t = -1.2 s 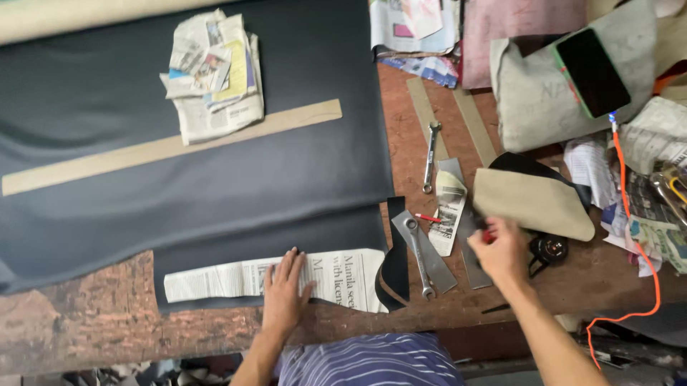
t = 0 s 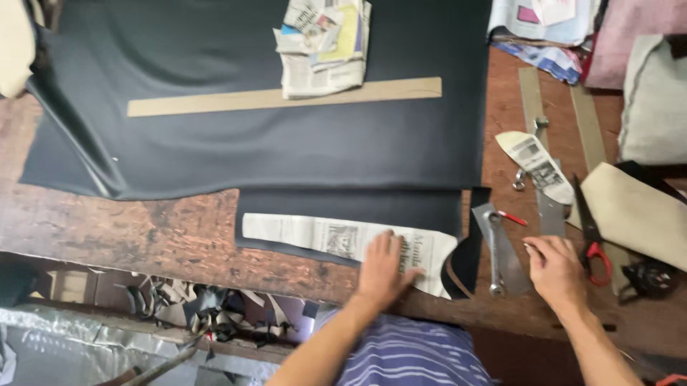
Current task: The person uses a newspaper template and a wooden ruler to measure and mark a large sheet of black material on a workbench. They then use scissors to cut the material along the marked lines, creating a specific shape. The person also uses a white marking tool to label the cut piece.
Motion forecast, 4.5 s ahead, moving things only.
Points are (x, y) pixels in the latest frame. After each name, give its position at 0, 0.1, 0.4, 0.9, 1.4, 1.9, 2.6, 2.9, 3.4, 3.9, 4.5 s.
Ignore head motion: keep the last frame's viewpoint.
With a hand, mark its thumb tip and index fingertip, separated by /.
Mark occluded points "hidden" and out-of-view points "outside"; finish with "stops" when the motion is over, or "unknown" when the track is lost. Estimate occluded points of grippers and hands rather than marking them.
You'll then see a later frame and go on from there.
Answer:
long newspaper template: (349, 242) (348, 242) (296, 205) (150, 214) (97, 208) stops
white marking chalk: (529, 249) (531, 244) (504, 242) (334, 227) (248, 198) (256, 198) (295, 196) (301, 195) (315, 199) (320, 207) (324, 226)
left hand: (416, 268)/(397, 236) (418, 272)/(399, 244) (309, 216)/(305, 207) (104, 201)/(97, 203) (240, 219)/(240, 187) (258, 229)/(260, 185) (301, 231)/(304, 189) (299, 231)/(306, 185) (297, 231)/(307, 185) (307, 226)/(311, 184) (323, 235)/(332, 196)
right hand: (531, 248)/(529, 238) (531, 246)/(533, 234) (506, 243)/(508, 237) (337, 229)/(337, 223) (250, 201)/(252, 194) (258, 202)/(259, 197) (294, 203)/(295, 197) (299, 206)/(300, 200) (313, 206)/(315, 201) (321, 209)/(322, 205) (326, 229)/(328, 223)

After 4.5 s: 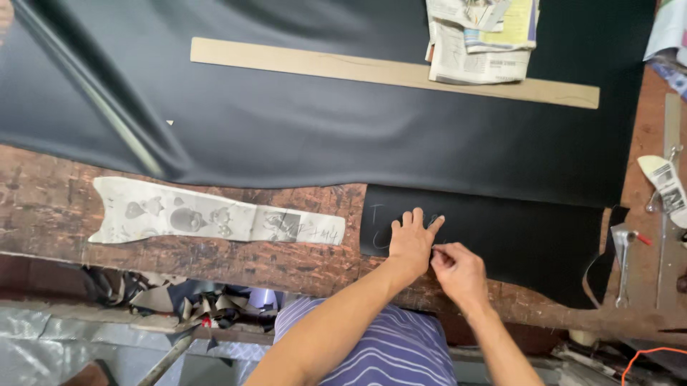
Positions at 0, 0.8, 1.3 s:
white marking chalk: (436, 248) (466, 256) (481, 258)
right hand: (440, 252)/(440, 246) (470, 259)/(471, 252) (477, 263)/(479, 259)

